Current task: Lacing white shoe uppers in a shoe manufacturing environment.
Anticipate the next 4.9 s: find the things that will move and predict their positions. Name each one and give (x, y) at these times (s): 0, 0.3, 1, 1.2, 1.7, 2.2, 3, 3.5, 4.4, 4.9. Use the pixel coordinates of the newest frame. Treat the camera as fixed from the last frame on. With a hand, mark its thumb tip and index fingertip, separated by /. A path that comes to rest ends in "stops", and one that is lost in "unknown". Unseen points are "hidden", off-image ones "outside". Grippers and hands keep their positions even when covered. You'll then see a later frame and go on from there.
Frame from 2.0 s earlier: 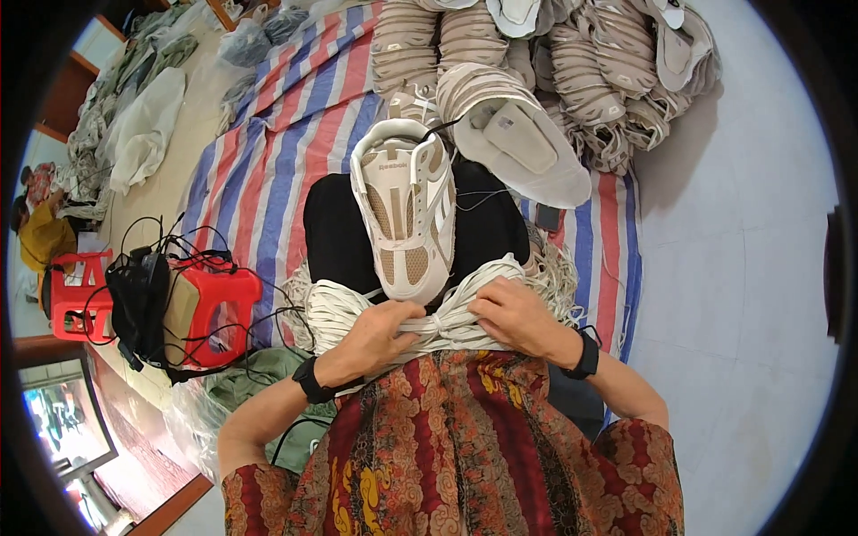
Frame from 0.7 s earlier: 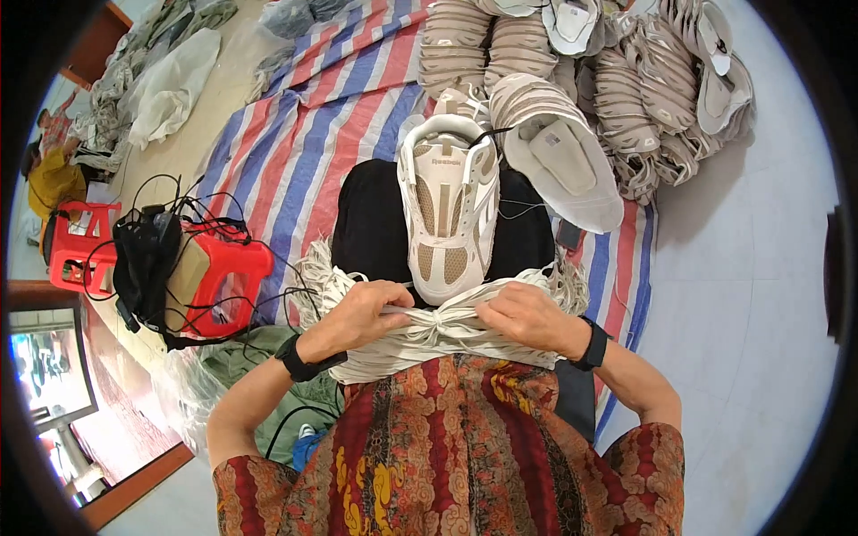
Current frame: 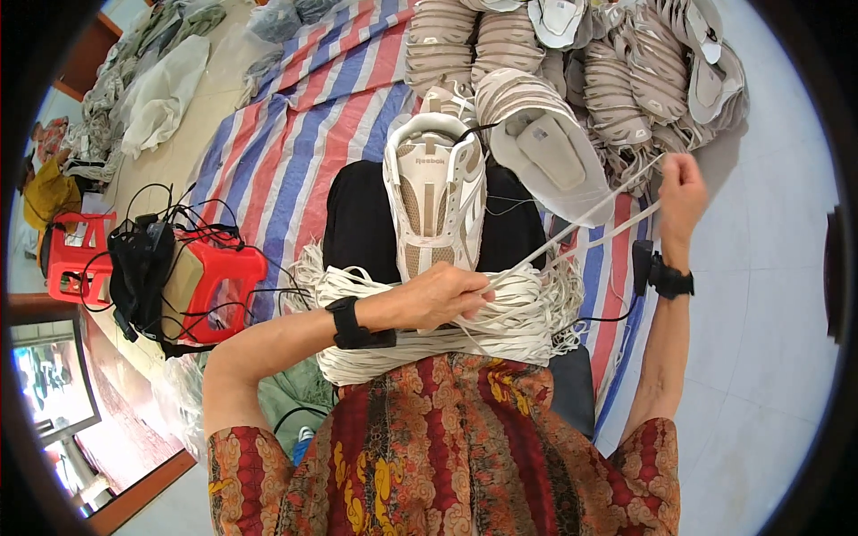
white shoelace: (590, 214) (480, 274) (542, 260) (559, 256) (557, 260) (554, 262) (559, 262) (554, 262) (525, 272) (504, 279)
left hand: (483, 303)/(484, 299) (477, 289)/(480, 294) (422, 341)/(429, 309) (415, 353)/(424, 318) (419, 332)/(431, 320) (419, 328)/(425, 322) (423, 325)/(428, 323) (423, 324)/(428, 322) (435, 323)/(447, 292) (434, 307)/(442, 320)
right hand: (659, 161)/(656, 159) (477, 295)/(473, 260) (540, 242)/(540, 249) (459, 342)/(457, 320) (474, 305)/(481, 318) (472, 330)/(478, 312) (492, 310)/(489, 300) (483, 321)/(490, 317) (555, 303)/(550, 299) (585, 245)/(576, 235)

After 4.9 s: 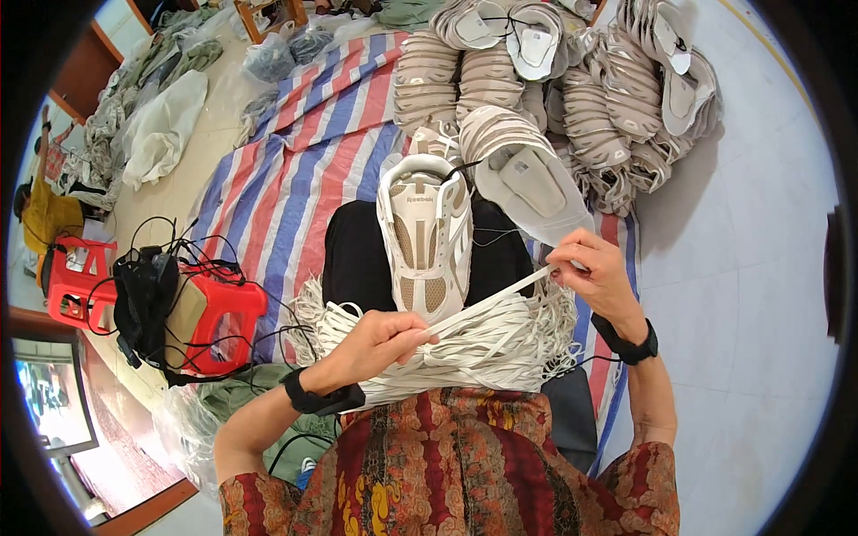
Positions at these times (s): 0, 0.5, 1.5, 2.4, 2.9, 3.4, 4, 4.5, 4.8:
white and beige shoe upper: (424, 241) (424, 241) (424, 241) (424, 241) (431, 243) (430, 243) (422, 231) (396, 239) (391, 250)
white shoelace: (489, 301) (457, 275) hidden hidden (436, 276) (430, 279) (419, 275) (437, 277) (443, 306)
left hand: (425, 331)/(434, 343) (436, 292)/(437, 308) (339, 258)/(341, 281) (367, 212)/(366, 202) (396, 228)/(384, 202) (417, 270)/(408, 274) (407, 281)/(398, 282) (386, 279)/(378, 285) (382, 285)/(373, 291)
right hand: (565, 264)/(555, 255) (481, 267)/(472, 267) (531, 260)/(531, 258) (595, 268)/(593, 255) (463, 272)/(460, 272) (450, 273)/(457, 274) (434, 269)/(438, 266) (481, 264)/(479, 260) (545, 263)/(553, 256)

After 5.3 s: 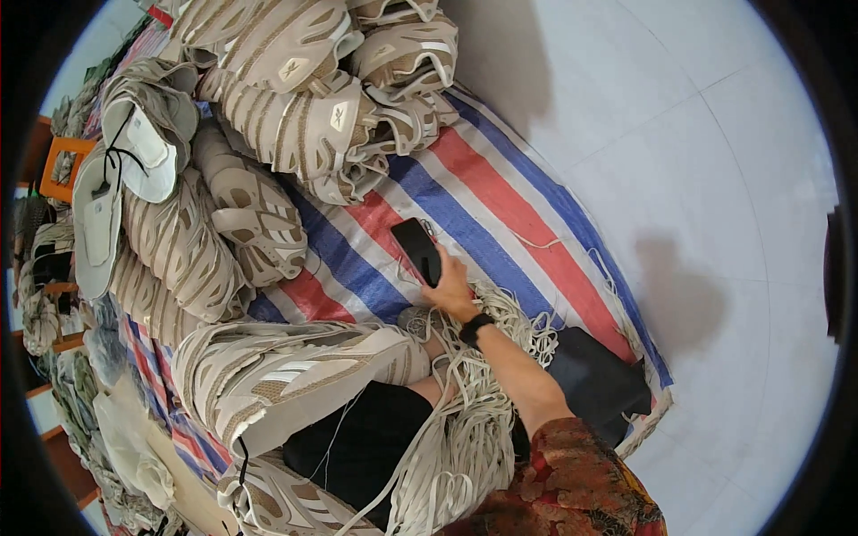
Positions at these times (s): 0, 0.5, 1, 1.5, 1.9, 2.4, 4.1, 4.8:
white and beige shoe upper: (284, 501) (284, 501) (301, 499) (310, 493) (305, 497) (304, 506) outside outside
white shoelace: (375, 501) (372, 488) (378, 490) (353, 515) (341, 514) (338, 516) outside outside
phone in red case: (418, 251) (560, 249) (565, 242) (561, 258) stops
left hand: outside outside (326, 535)/outside (338, 525)/(330, 523) (340, 518)/(329, 515) (334, 520)/(329, 523) (270, 522)/(270, 518) (310, 523)/(301, 517)
right hand: (428, 287)/(439, 245) (570, 265)/(555, 260) (567, 271)/(561, 266) (382, 510)/(366, 504) (352, 514)/(348, 505) (349, 515)/(344, 503) outside outside/(545, 530)

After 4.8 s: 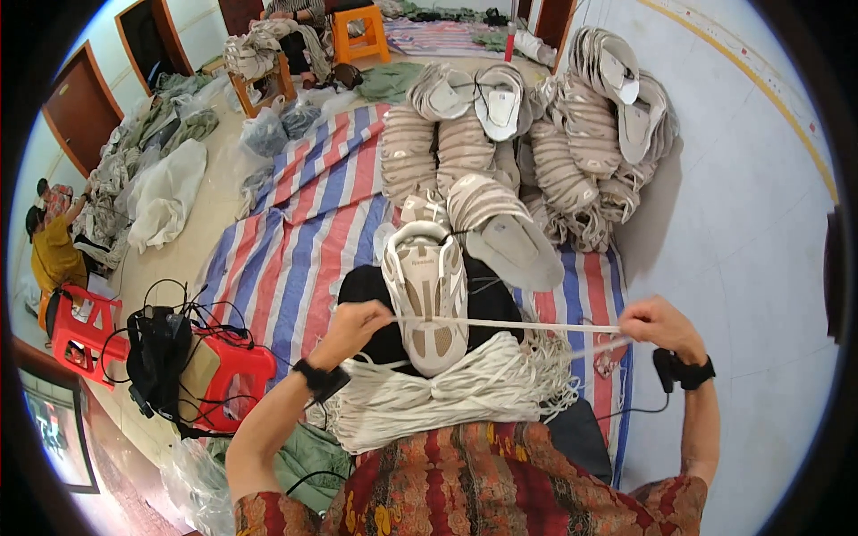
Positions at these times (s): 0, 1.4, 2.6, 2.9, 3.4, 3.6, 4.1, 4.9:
white shoelace: (503, 324) (452, 337) (448, 321) (446, 324) (432, 325) (436, 325) (452, 328) (421, 334)
left hand: (388, 323)/(385, 314) (113, 420)/(110, 407) (443, 307)/(439, 305) (446, 304)/(440, 306) (430, 282)/(434, 269) (438, 293)/(439, 291) (435, 307)/(442, 299) (414, 333)/(415, 336)
right hand: (625, 328)/(625, 338) (782, 361)/(784, 341) (463, 322)/(464, 321) (458, 328)/(456, 324) (453, 325)/(443, 298) (459, 327)/(450, 301) (458, 323)/(463, 303) (435, 319)/(424, 313)

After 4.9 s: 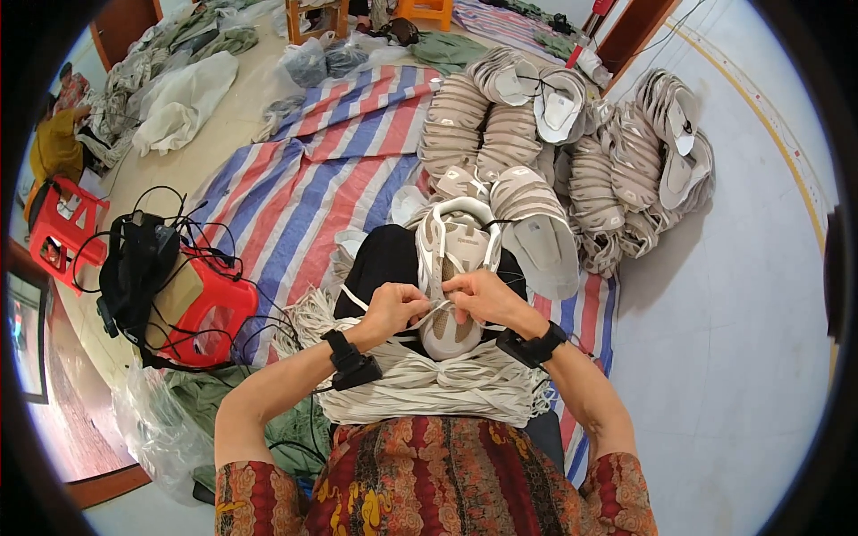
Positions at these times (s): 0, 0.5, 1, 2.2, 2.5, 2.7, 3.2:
white and beige shoe upper: (456, 275) (455, 274) (453, 274) (446, 279) (446, 279) (442, 280) (438, 284)
left hand: (426, 305)/(426, 309) (430, 301)/(423, 302) (431, 305)/(434, 278) (429, 301)/(425, 286) (455, 277)/(447, 274) (444, 215)/(431, 218) (450, 235)/(445, 234)
right hand: (456, 297)/(442, 287) (456, 305)/(440, 292) (450, 303)/(446, 296) (455, 270)/(457, 268) (470, 229)/(470, 225) (458, 265)/(465, 248) (455, 259)/(458, 259)

